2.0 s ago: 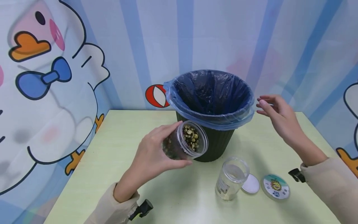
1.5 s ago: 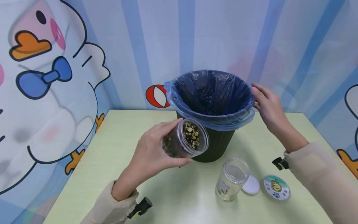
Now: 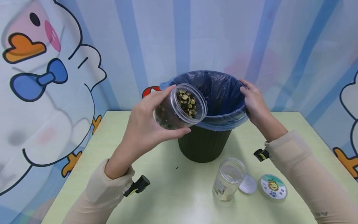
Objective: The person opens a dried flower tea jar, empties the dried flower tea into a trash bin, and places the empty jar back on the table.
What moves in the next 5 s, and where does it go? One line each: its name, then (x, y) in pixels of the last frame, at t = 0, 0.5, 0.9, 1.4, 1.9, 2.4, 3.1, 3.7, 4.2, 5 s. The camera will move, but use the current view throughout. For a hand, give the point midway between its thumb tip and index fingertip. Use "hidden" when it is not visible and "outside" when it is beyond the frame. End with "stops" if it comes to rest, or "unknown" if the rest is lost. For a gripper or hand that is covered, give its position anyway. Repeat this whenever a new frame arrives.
short clear plastic flower tea jar: (180, 108) (179, 96) (178, 88) (179, 82) (179, 82) (182, 82) (184, 82) stops
left hand: (182, 110) (180, 98) (181, 90) (181, 84) (181, 84) (183, 84) stops

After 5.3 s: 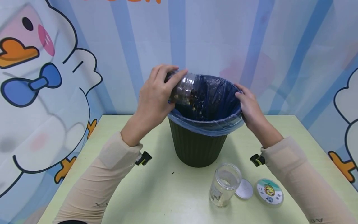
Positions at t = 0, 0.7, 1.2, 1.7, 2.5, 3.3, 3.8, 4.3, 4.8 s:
short clear plastic flower tea jar: (182, 88) (183, 88) (184, 88) (186, 88) (187, 90) (189, 92) (190, 91) (192, 90) (193, 91)
left hand: (180, 88) (181, 87) (181, 85) (184, 81) (185, 82) (188, 86) (189, 86) (194, 88) (196, 90)

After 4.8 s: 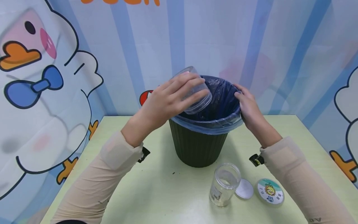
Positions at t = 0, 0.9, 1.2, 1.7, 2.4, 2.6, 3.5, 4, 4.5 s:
short clear plastic flower tea jar: (192, 91) (184, 88) (180, 86) (176, 82) (173, 84) (171, 84) (151, 91) (142, 102) (144, 119)
left hand: (195, 90) (180, 83) (177, 83) (177, 84) (174, 87) (172, 87) (154, 93) (146, 104) (147, 119)

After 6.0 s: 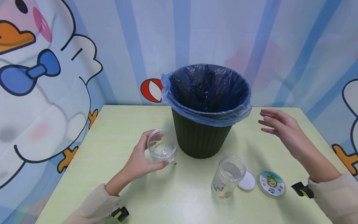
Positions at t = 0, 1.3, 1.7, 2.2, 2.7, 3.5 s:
short clear plastic flower tea jar: (163, 148) (176, 164) (178, 165) (180, 168) (182, 169) hidden
left hand: (165, 143) (177, 159) (179, 161) (180, 163) (182, 165) unknown
right hand: (256, 115) (248, 145) (246, 154) (243, 161) (242, 164) unknown

